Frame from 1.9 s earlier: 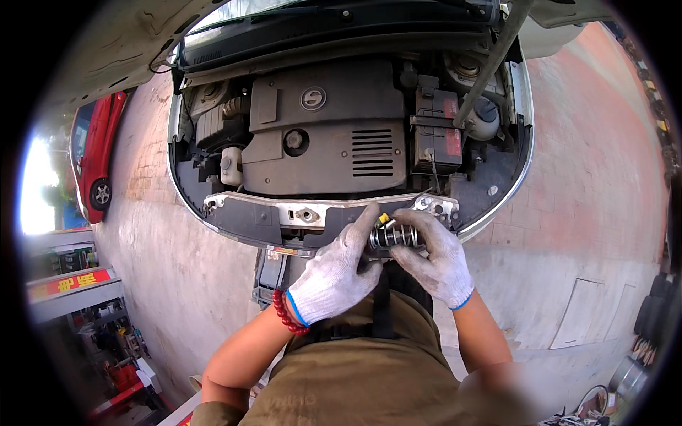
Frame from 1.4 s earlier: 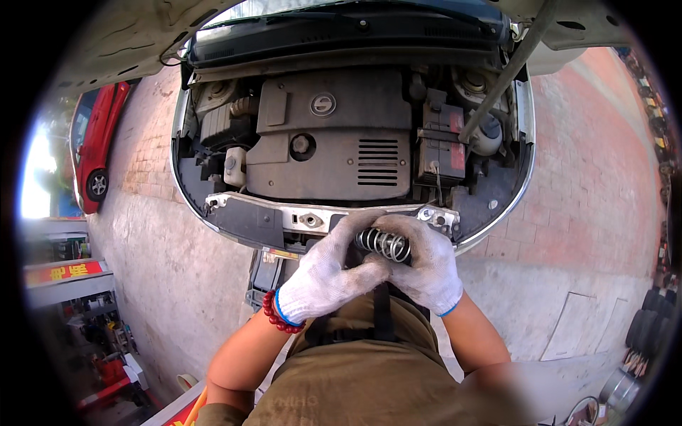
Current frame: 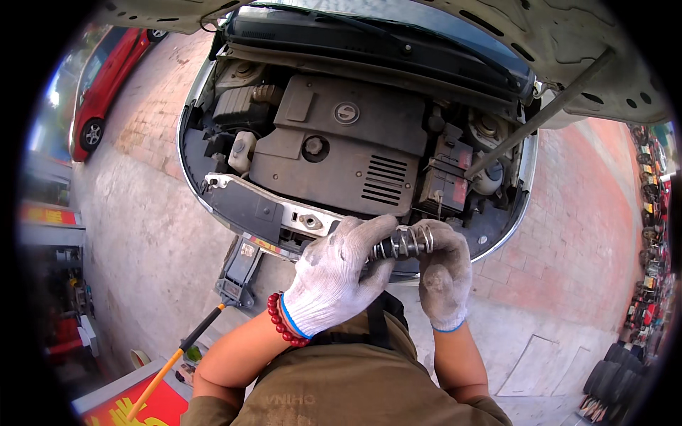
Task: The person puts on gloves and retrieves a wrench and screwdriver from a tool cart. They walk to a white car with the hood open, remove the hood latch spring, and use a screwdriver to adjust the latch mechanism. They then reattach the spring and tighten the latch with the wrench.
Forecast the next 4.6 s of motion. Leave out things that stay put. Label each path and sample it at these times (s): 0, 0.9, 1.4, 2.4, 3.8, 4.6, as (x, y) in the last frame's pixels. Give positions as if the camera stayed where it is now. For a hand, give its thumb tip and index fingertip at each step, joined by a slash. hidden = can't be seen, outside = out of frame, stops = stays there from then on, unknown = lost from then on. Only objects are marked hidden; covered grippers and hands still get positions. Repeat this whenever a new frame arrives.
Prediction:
silver coil spring: (412, 242) (411, 255) (416, 253) (408, 250) (385, 274) (417, 283)
metal latch pin with collar: (388, 248) (391, 262) (395, 272) (391, 265) (370, 276) (388, 284)
left hand: (380, 265)/(385, 218) (370, 264)/(382, 233) (372, 285)/(388, 246) (381, 275)/(382, 257) (373, 294)/(372, 258) (378, 299)/(394, 250)
right hand: (420, 266)/(429, 240) (406, 277)/(434, 216) (413, 268)/(440, 219) (402, 273)/(421, 215) (405, 281)/(400, 254) (408, 292)/(403, 262)

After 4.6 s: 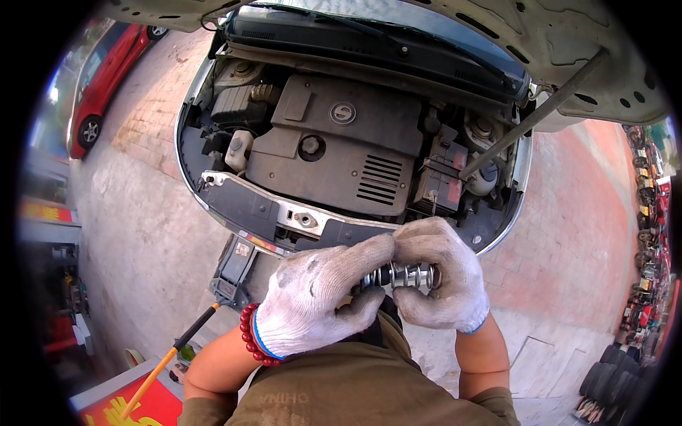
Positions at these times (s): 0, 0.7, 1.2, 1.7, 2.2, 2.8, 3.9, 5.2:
silver coil spring: (410, 276) (410, 289) (407, 284) (408, 287) (420, 247) (407, 288) (396, 276) (371, 255)
metal latch pin with collar: (382, 277) (381, 274) (374, 270) (365, 268) (368, 261) (377, 274) (374, 284) (364, 284)
left hand: (371, 292)/(387, 242) (352, 287)/(369, 258) (364, 286)/(368, 253) (364, 275)/(368, 246) (355, 280)/(361, 247) (355, 284)/(369, 258) (381, 306)/(375, 251) (361, 290)/(362, 218)
right hand: (402, 286)/(396, 254) (391, 285)/(388, 247) (393, 284)/(390, 251) (391, 276)/(390, 254) (421, 250)/(419, 222) (392, 283)/(388, 255) (407, 255)/(411, 221) (368, 270)/(364, 166)

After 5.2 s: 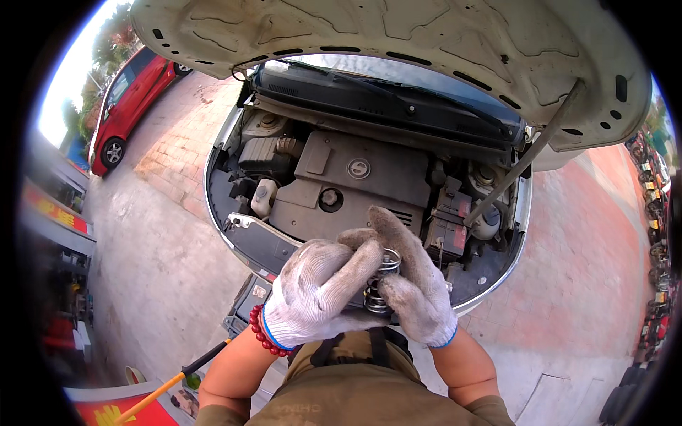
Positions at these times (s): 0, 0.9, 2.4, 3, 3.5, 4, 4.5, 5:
silver coil spring: (382, 279) (376, 298) outside outside outside outside outside outside
metal latch pin with collar: (376, 301) (373, 309) hidden hidden outside outside outside outside
left hand: (374, 311)/(375, 250) (371, 327)/(387, 256) outside outside outside outside unknown
right hand: (379, 287)/(377, 214) (365, 348)/(372, 239) outside outside outside outside (521, 183)/(511, 175) (372, 296)/(380, 286)

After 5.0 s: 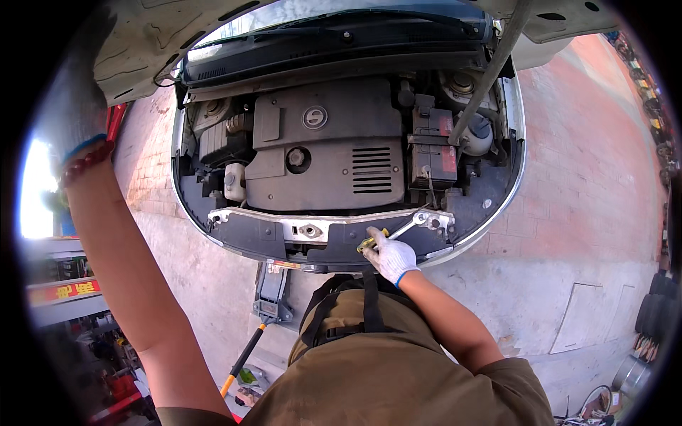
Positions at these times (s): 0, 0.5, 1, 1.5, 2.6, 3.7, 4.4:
yellow and green handled screwdriver: (384, 233) (371, 220) hidden hidden hidden hidden (40, 180)
right hand: (372, 247)/(380, 233) (379, 232)/(385, 228) (193, 209)/(164, 192) (191, 214)/(169, 192) (212, 155)/(214, 140) (170, 146)/(156, 146) (142, 159)/(182, 111)

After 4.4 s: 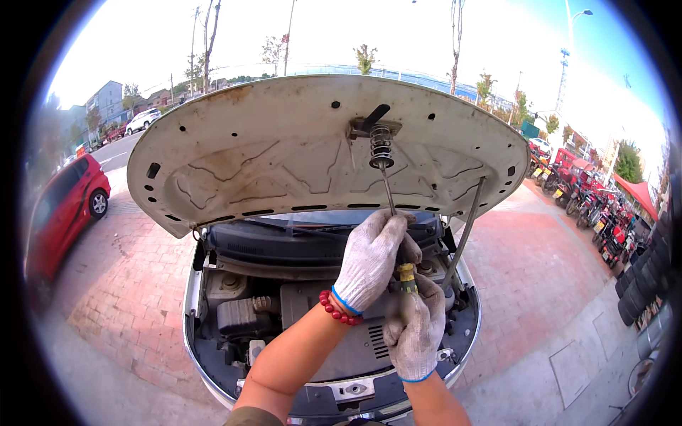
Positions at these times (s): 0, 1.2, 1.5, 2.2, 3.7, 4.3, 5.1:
metal latch pin with collar: (382, 161) (385, 160) (403, 152) (390, 159) (390, 155) (389, 154) (383, 159)
left hand: (400, 219)/(411, 223) (377, 161)/(399, 169) (389, 149)/(411, 157) (376, 151)/(399, 155) (380, 148)/(397, 160) (379, 148)/(401, 161) (388, 193)/(403, 198)
right hand: (417, 293)/(414, 279) (421, 293)/(403, 278) (425, 286)/(419, 273) (409, 291)/(410, 277) (411, 289)/(406, 274) (421, 295)/(394, 286) (423, 288)/(408, 310)

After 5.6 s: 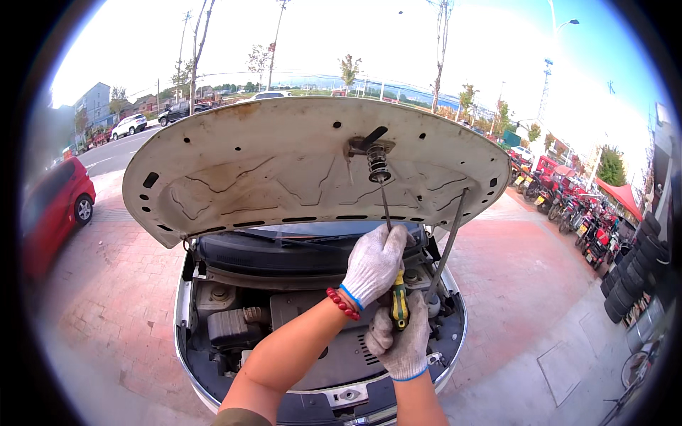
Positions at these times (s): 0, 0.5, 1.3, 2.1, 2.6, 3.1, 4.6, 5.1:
yellow and green handled screwdriver: (396, 271) (410, 271) (397, 266) (401, 268) (410, 265) (406, 262) (397, 262) (398, 259)
left hand: (398, 229)/(403, 243) (414, 235)/(412, 247) (409, 275)/(410, 273) (405, 268)/(409, 274) (417, 271)/(413, 278) (418, 268)/(409, 277) (395, 222)/(406, 231) (399, 220)/(406, 229)
right hand: (413, 299)/(393, 299) (414, 309)/(406, 298) (426, 297)/(396, 303) (428, 294)/(401, 293) (426, 295)/(412, 287) (422, 297)/(407, 293) (418, 287)/(393, 291) (404, 295)/(403, 282)

